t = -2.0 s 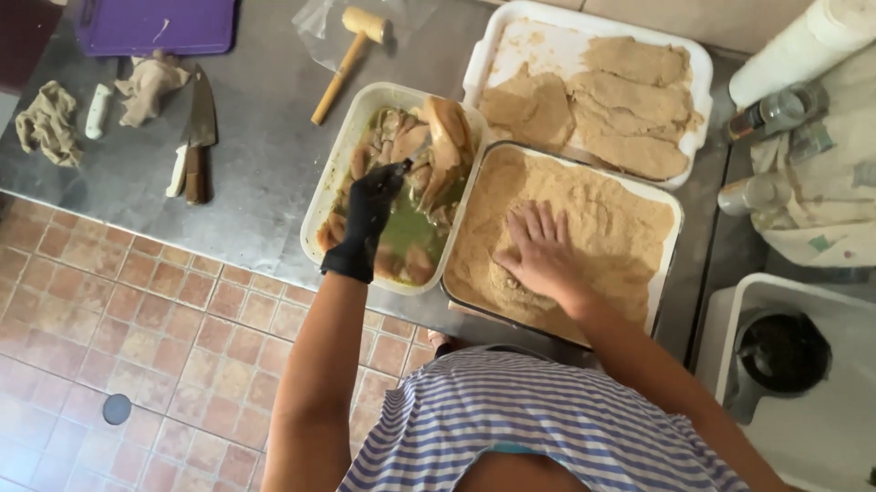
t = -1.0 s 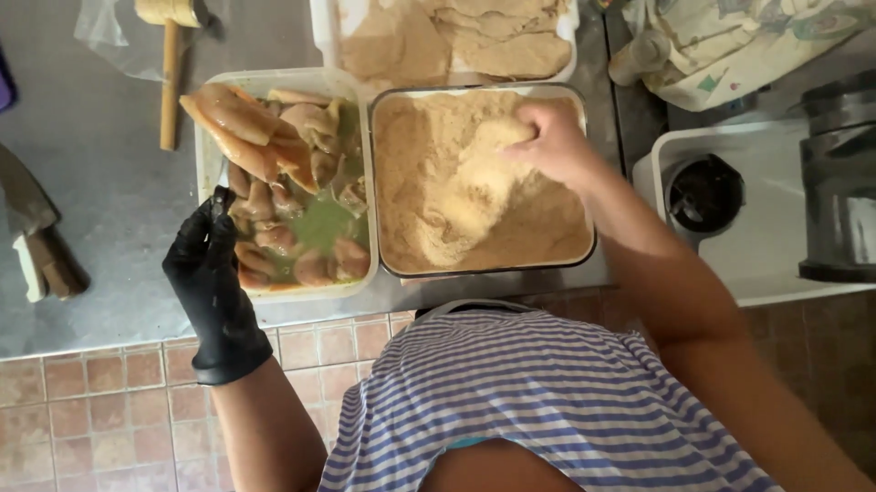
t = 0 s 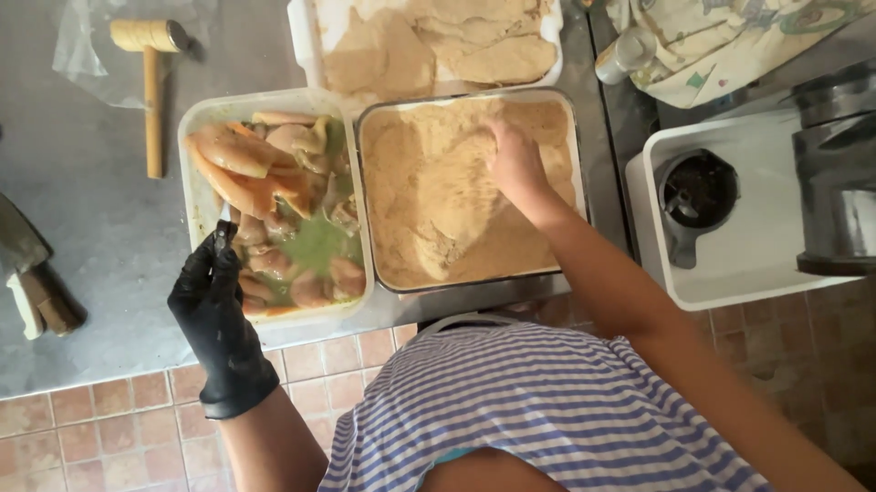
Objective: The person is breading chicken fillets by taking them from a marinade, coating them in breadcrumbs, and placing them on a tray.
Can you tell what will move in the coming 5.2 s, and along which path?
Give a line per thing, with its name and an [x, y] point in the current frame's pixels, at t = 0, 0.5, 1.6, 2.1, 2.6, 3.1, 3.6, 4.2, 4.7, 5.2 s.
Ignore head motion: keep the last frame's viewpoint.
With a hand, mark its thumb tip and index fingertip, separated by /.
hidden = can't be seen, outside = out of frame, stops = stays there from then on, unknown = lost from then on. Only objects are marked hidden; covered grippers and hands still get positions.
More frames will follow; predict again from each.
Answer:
breaded chicken fillet: [458, 194] [454, 201] [493, 176] [488, 212] [488, 212] [483, 195] [462, 197] [465, 191] [485, 186] [486, 198]
long chicken fillet: [241, 184] [239, 189] [240, 207] [245, 210] [243, 217] [250, 203] [240, 201] [243, 182] [243, 188] [252, 210]
pink chicken fillet: [241, 154] [244, 158] [243, 172] [247, 177] [243, 181] [250, 171] [242, 168] [245, 148] [245, 154] [250, 174]
dark-handled fork: [224, 223] [231, 226] [230, 245] [237, 252] [235, 257] [242, 242] [230, 238] [233, 217] [235, 225] [243, 247]
left hand: [235, 239]/[225, 225] [233, 241]/[226, 231] [236, 255]/[226, 245] [243, 266]/[234, 255] [245, 271]/[235, 261] [249, 255]/[239, 247] [237, 251]/[227, 239] [241, 239]/[230, 226] [240, 248]/[231, 229] [253, 262]/[240, 250]
right hand: [481, 160]/[477, 125] [444, 174]/[464, 125] [501, 159]/[502, 132] [450, 150]/[449, 125] [379, 218]/[379, 206] [461, 164]/[468, 130] [418, 196]/[420, 148] [409, 210]/[410, 161] [478, 188]/[487, 139] [498, 185]/[505, 168]

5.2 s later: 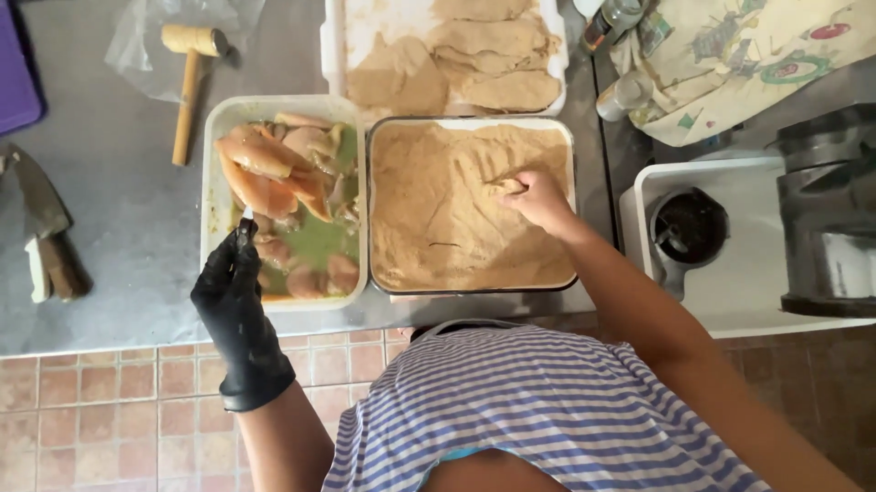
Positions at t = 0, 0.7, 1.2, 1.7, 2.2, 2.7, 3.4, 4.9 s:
breaded chicken fillet: [482, 212] [504, 153] outside [488, 47] [489, 38] stops
long chicken fillet: [260, 187] [244, 197] [235, 184] [234, 175] [229, 168] [235, 179] [448, 180] [467, 186]
pink chicken fillet: [263, 154] [245, 165] [238, 151] [245, 141] [230, 136] [231, 143] [447, 168] [416, 188]
dark-handled fork: [246, 220] [231, 234] [225, 222] [230, 208] [220, 207] [217, 219] [410, 222] [383, 257]
left hand: [254, 235]/[244, 223] [238, 251]/[227, 237] [237, 248]/[227, 231] [237, 237]/[224, 220] [230, 228]/[221, 214] [227, 232]/[215, 222] [407, 234]/[402, 228] [369, 270]/[372, 267]
right hand: [495, 203]/[504, 188] [512, 133]/[525, 123] outside [518, 28]/[527, 21] [409, 203]/[398, 186] [432, 267]/[425, 241] [505, 162]/[509, 167] [489, 169]/[505, 155]

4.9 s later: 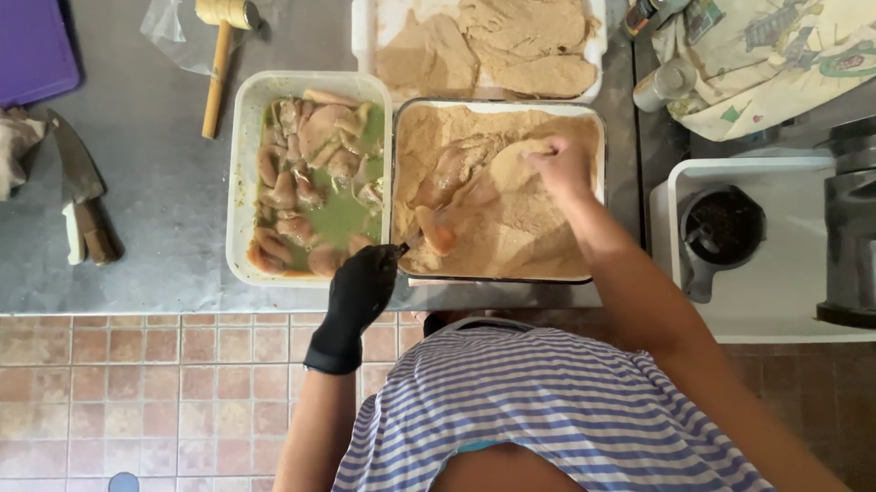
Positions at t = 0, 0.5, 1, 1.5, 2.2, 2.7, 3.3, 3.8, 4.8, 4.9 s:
long chicken fillet: [495, 178] [526, 147] [504, 190] [504, 190] [533, 179] [523, 187] stops
pink chicken fillet: [446, 178] [455, 163] [459, 160] [456, 162] [458, 165] [463, 173] [458, 173] stops
dark-handled fork: [408, 245] [413, 190] [418, 206] [417, 206] [422, 194] [449, 224] [448, 234] [324, 244] [339, 267] [339, 267]
left hand: [394, 257]/[396, 254] [393, 220]/[398, 208] [406, 234]/[408, 218] [404, 229]/[406, 215] [407, 221]/[410, 208] [416, 258]/[441, 227] [416, 266]/[441, 232] [319, 276]/[319, 253] [289, 224]/[263, 193] [278, 224]/[260, 193]
right hand: [520, 161]/[537, 147] [538, 140]/[549, 124] [520, 219]/[549, 177] [522, 150]/[542, 133] [524, 210]/[523, 195] [494, 176]/[492, 173] [461, 209]/[470, 208] [502, 173]/[508, 169] [510, 153]/[529, 115] [533, 145]/[552, 121]

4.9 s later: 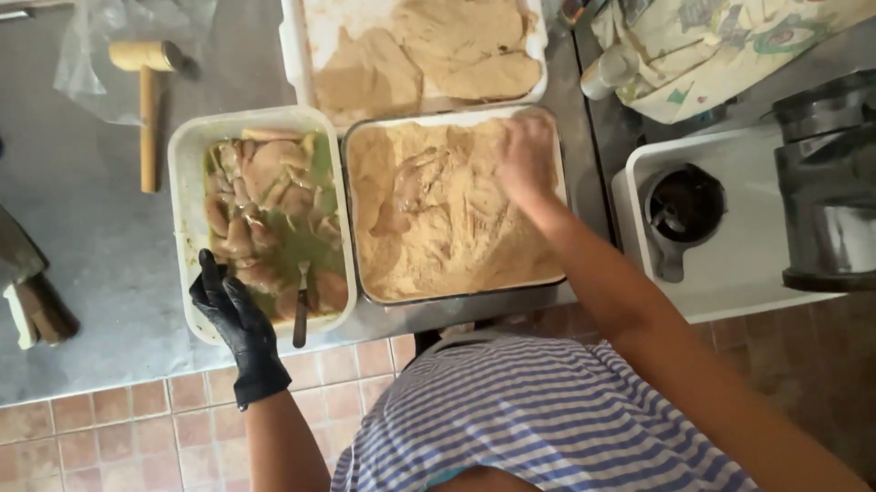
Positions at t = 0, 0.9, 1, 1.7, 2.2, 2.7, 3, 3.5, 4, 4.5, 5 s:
long chicken fillet: [476, 198] [476, 198] [476, 198] [462, 195] [457, 205] [475, 208] [503, 177] [470, 196] [470, 196] [461, 195] [465, 203]
left hand: [230, 282]/[204, 253] [236, 278]/[240, 269] [237, 281]/[231, 262] [233, 283]/[230, 262] [232, 282]/[230, 256] [236, 284]/[239, 267] [237, 283]/[240, 265] [233, 281]/[249, 281] [233, 277]/[240, 267] [232, 282]/[225, 258] [230, 275]/[250, 270]
right hand: [484, 153]/[500, 125] [472, 274]/[482, 193] [492, 244]/[502, 188] [440, 174]/[474, 130] [437, 200]/[462, 155] [471, 201]/[480, 168] [489, 185]/[499, 150] [507, 204]/[515, 182] [458, 142]/[445, 117] [441, 156]/[437, 117] [428, 186]/[447, 135]

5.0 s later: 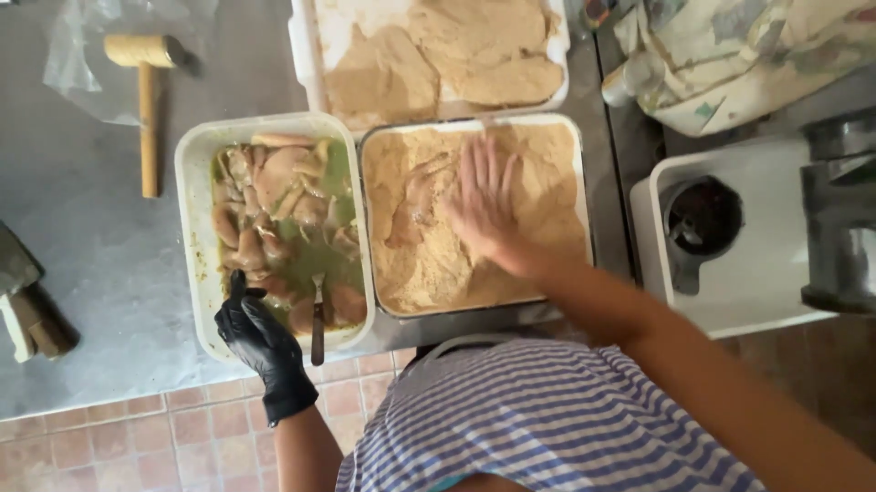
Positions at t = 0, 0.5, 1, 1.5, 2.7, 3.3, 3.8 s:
long chicken fillet: [479, 212] [492, 212] [520, 205] [489, 203] [478, 213] [493, 204] [494, 203]
left hand: [245, 299]/[263, 291] [246, 308]/[260, 294] [247, 309]/[265, 307] [248, 311]/[267, 309] [245, 307]/[259, 295] [249, 310]/[265, 303] [249, 310]/[240, 283]
right hand: [442, 195]/[462, 143] [506, 152]/[520, 138] [528, 186]/[533, 149] [509, 249]/[527, 192] [444, 219]/[476, 169] [499, 197]/[511, 168] [492, 240]/[485, 235]

